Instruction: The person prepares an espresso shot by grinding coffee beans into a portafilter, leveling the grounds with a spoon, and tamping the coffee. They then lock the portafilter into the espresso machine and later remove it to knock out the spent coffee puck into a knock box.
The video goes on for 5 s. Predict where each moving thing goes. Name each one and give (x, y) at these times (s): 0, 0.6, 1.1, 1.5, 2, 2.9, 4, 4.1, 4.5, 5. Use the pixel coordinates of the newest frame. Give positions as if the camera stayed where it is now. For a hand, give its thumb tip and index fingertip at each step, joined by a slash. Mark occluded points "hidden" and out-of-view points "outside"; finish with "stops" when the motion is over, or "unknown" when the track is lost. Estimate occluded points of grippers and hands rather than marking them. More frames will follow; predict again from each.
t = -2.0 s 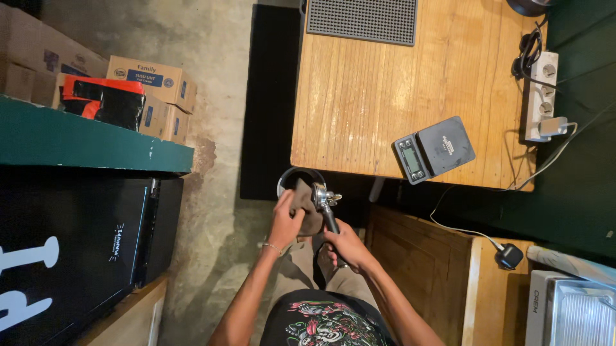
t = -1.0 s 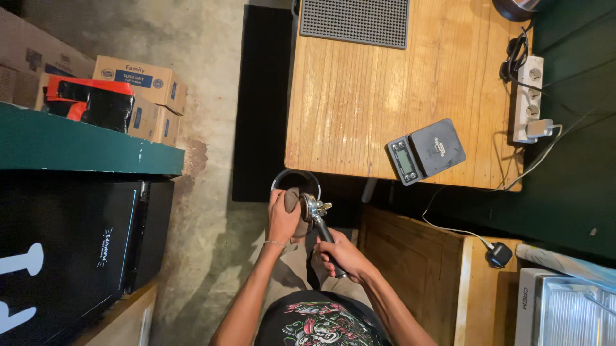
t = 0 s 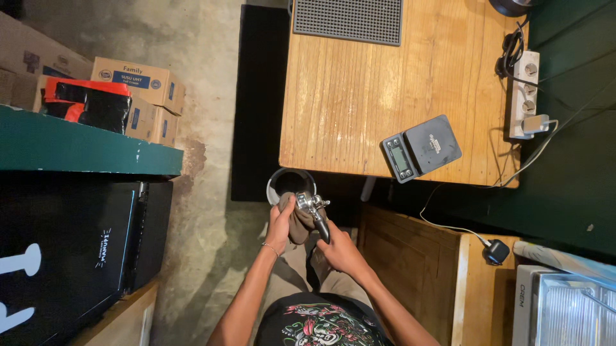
brown cleaning cloth: (296, 220) (295, 200) (289, 192) (289, 202) (299, 206) hidden hidden hidden hidden hidden
empty spouted portafilter with black handle: (317, 217) (329, 215) (303, 219) (313, 224) (324, 230) outside outside outside outside outside
left hand: (294, 198)/(300, 205) (300, 205)/(293, 196) (281, 192)/(276, 182) (286, 204)/(282, 187) (303, 202)/(305, 191) (407, 327)/(406, 331) outside outside outside outside
right hand: (319, 242)/(322, 238) (326, 230)/(325, 237) (310, 237)/(315, 225) (312, 231)/(307, 229) (327, 240)/(324, 245) outside outside outside outside outside

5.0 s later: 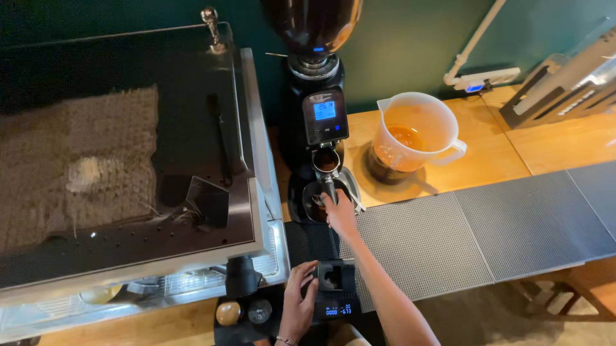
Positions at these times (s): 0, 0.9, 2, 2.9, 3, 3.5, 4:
portafilter filled with coffee grounds: (329, 179) (354, 281) stops
small metal spoon: (320, 202) (320, 202) (320, 202) (334, 200) (336, 206) (341, 211) (352, 250)
left hand: (315, 279)/(318, 262) (308, 276)/(311, 260) (308, 267)/(315, 252) stops
right hand: (324, 194)/(325, 198) (358, 294)/(363, 291) (350, 230)/(358, 217) (348, 197)/(341, 196) (352, 201)/(344, 200) (362, 206)/(353, 206) (380, 239)/(368, 242)

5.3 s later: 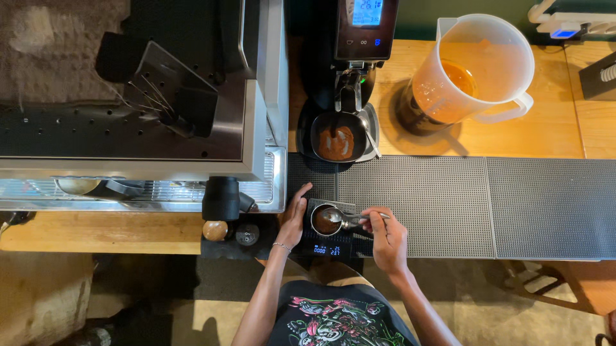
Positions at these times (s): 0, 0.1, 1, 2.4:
portafilter filled with coffee grounds: (344, 224) (344, 224) (344, 224) (333, 242)
small metal spoon: (351, 216) (353, 215) (368, 189) (342, 152)
left hand: (302, 199)/(312, 187) (303, 200)/(312, 187) (306, 201)/(313, 187) (251, 274)/(254, 262)
right hand: (375, 213)/(363, 215) (378, 211)/(366, 214) (405, 187)/(393, 187) (335, 256)/(342, 238)

